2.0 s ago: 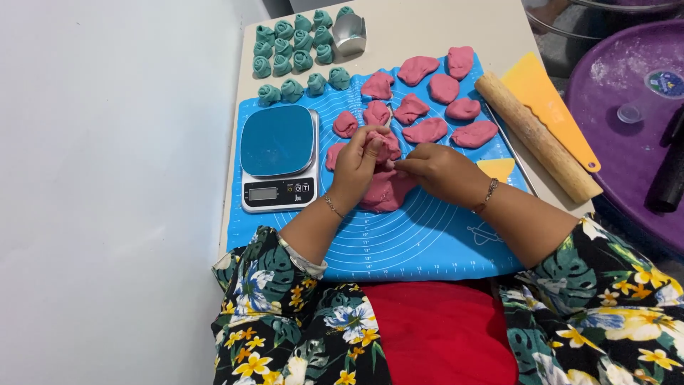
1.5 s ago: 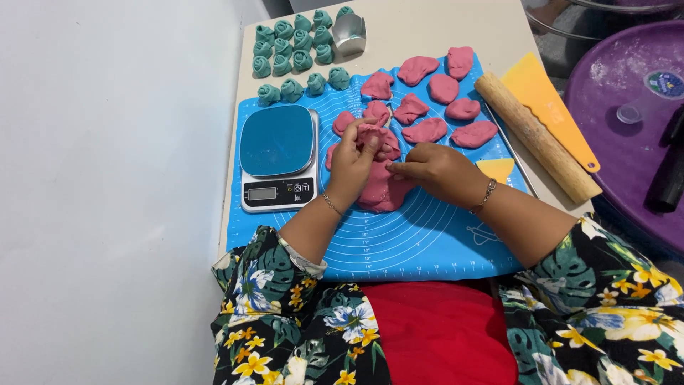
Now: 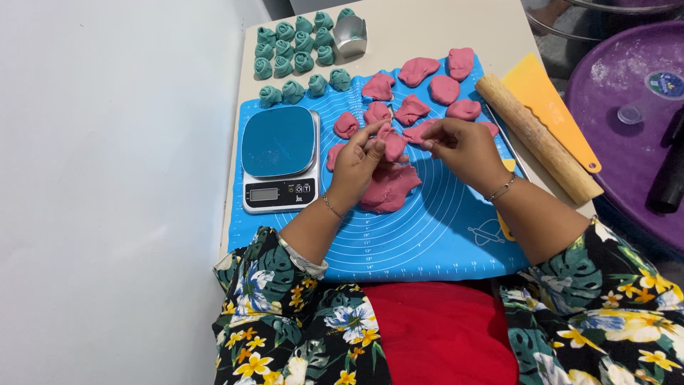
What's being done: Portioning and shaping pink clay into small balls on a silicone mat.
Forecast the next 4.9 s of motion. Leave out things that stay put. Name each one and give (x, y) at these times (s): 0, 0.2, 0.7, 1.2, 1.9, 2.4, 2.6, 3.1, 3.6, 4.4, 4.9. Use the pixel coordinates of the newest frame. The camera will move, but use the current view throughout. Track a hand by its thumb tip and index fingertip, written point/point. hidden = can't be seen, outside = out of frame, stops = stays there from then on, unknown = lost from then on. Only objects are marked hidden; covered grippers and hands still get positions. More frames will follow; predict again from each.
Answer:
flattened pink clay piece: (391, 143) (393, 145) (397, 144) (404, 146) (372, 144) (394, 143) (400, 149) (413, 155) (405, 145) (398, 155) (414, 157)
left hand: (380, 139)/(386, 120) (384, 139)/(390, 122) (391, 146)/(393, 125) (405, 162)/(409, 135) (371, 136)/(382, 145) (392, 150)/(391, 125) (397, 153)/(393, 127) (399, 154)/(398, 139) (402, 153)/(399, 135) (399, 156)/(397, 154) (412, 164)/(408, 153)
right hand: (425, 145)/(421, 136) (422, 147)/(419, 134) (417, 142)/(415, 122) (407, 157)/(413, 138) (401, 168)/(402, 133) (399, 166)/(402, 126) (400, 165)/(398, 124) (416, 149)/(404, 146) (418, 153)/(403, 120) (412, 150)/(397, 141) (423, 144)/(415, 144)

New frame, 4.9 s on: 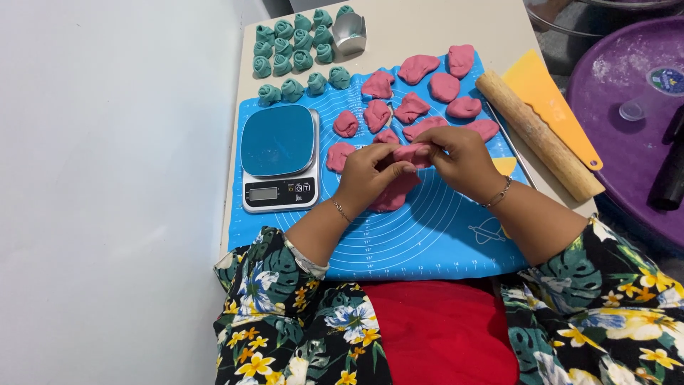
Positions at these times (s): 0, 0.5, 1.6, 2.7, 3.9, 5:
flattened pink clay piece: (413, 154) (469, 91) (369, 123) (400, 147) (392, 131) (385, 138)
left hand: (411, 162)/(407, 150) (383, 136)/(385, 121) (354, 128)/(364, 134) (392, 143)/(392, 146) (380, 135)/(384, 132) (387, 145)/(385, 126)
right hand: (422, 141)/(413, 142) (484, 89)/(476, 76) (408, 187)/(402, 152) (411, 180)/(406, 174) (431, 125)/(420, 114) (407, 154)/(410, 136)

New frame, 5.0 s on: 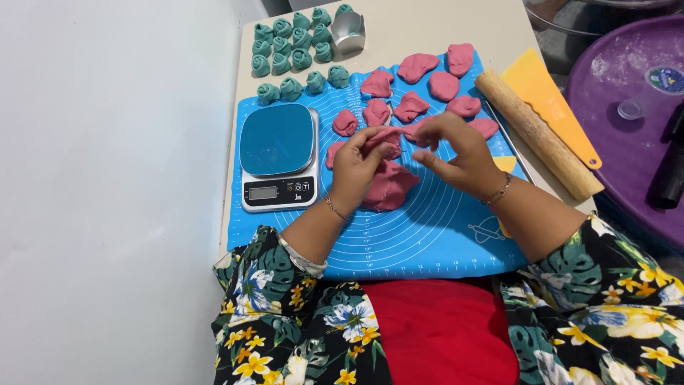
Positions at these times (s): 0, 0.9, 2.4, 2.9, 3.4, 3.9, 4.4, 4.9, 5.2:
flattened pink clay piece: (386, 137) (385, 140) (397, 140) (396, 150) (406, 143) (417, 145) (401, 147) (415, 155) (421, 147)
left hand: (387, 144)/(386, 126) (395, 144)/(394, 132) (389, 144)/(393, 119) (397, 153)/(396, 132) (396, 159)/(401, 123) (410, 162)/(405, 139) (401, 151)/(384, 162) (414, 179)/(406, 163) (416, 178)/(404, 165)
right hand: (408, 153)/(411, 135) (410, 165)/(404, 163) (405, 149)/(399, 135) (430, 149)/(399, 135) (406, 150)/(404, 108) (424, 139)/(423, 136) (416, 152)/(396, 134) (416, 147)/(411, 143) (426, 131)/(413, 135)

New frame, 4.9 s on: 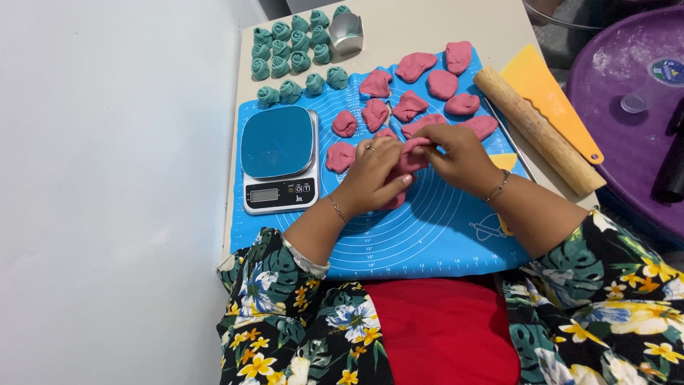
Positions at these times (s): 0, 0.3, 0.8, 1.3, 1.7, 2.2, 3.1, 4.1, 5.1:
flattened pink clay piece: (414, 154) (419, 145) (466, 100) (434, 150) (442, 156) (443, 155) stops
left hand: (413, 178)/(405, 162) (415, 177)/(402, 164) (410, 161)/(411, 153) (387, 142)/(393, 139) (384, 141)/(392, 139) (340, 127)/(337, 111) (387, 143)/(394, 128) (417, 178)/(402, 145) (407, 206)/(402, 136)
right hand: (415, 145)/(409, 142) (424, 130)/(411, 134) (466, 99)/(456, 100) (439, 139)/(436, 132) (450, 139)/(448, 137) (391, 194)/(389, 154) (382, 190)/(388, 164) (389, 182)/(388, 169) (388, 163)/(383, 156)

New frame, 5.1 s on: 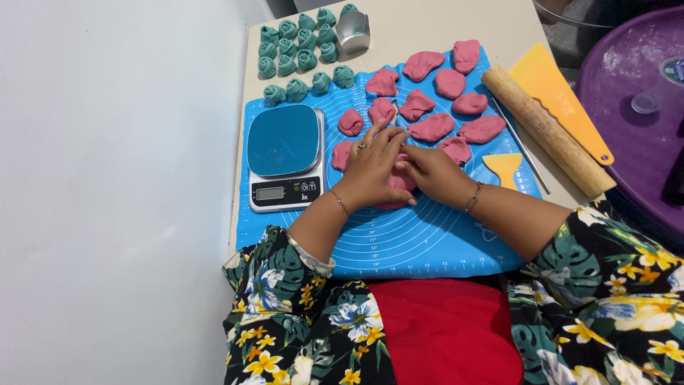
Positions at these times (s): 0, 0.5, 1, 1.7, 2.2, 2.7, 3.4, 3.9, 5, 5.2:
small pink clay piece: hidden hidden hidden hidden hidden hidden hidden (412, 152) (451, 105) (451, 111)
left hand: (415, 204)/(410, 134) (409, 215)/(401, 122) (412, 191)/(407, 127) (414, 187)/(407, 125) (415, 191)/(407, 127) (415, 200)/(400, 127) (417, 201)/(398, 122) (416, 202)/(398, 124) (415, 163)/(400, 120) (414, 161)/(400, 121)
right hand: (396, 161)/(391, 154) (389, 185)/(384, 144) (397, 167)/(387, 162) (414, 153)/(398, 146) (459, 112)/(452, 111) (418, 201)/(398, 146) (416, 172)/(394, 158) (421, 154)/(401, 146) (455, 98)/(452, 87) (452, 114)/(449, 100)

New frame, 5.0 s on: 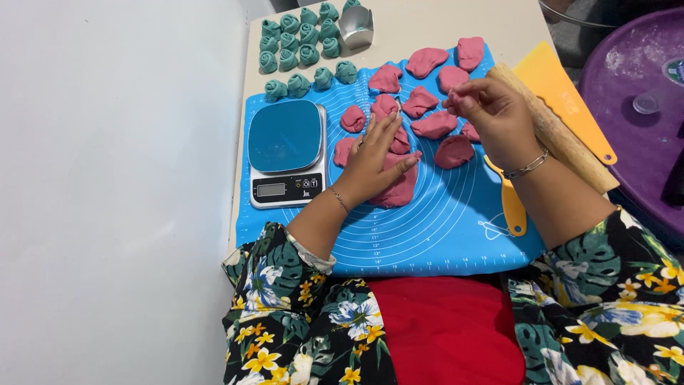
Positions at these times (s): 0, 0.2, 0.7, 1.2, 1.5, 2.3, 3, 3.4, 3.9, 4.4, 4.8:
small pink clay piece: (454, 103) (455, 109) (452, 114) hidden hidden (449, 113) (419, 148) (410, 145) (395, 134) (392, 132) (389, 128)
left hand: (417, 161)/(403, 117) (416, 159)/(403, 119) (406, 146)/(395, 113) (392, 138)/(391, 116) (409, 151)/(398, 114) (407, 149)/(399, 113) (416, 155)/(404, 156) (412, 147)/(404, 151) (388, 131)/(389, 143) (386, 133)/(388, 141) (384, 130)/(389, 137)
right hand: (459, 96)/(456, 85) (456, 112)/(452, 97) (434, 124)/(436, 92) (414, 156)/(403, 126) (413, 163)/(397, 152) (441, 126)/(433, 100) (424, 139)/(412, 134) (421, 146)/(415, 123) (413, 159)/(402, 157) (416, 151)/(413, 148) (437, 128)/(433, 123)

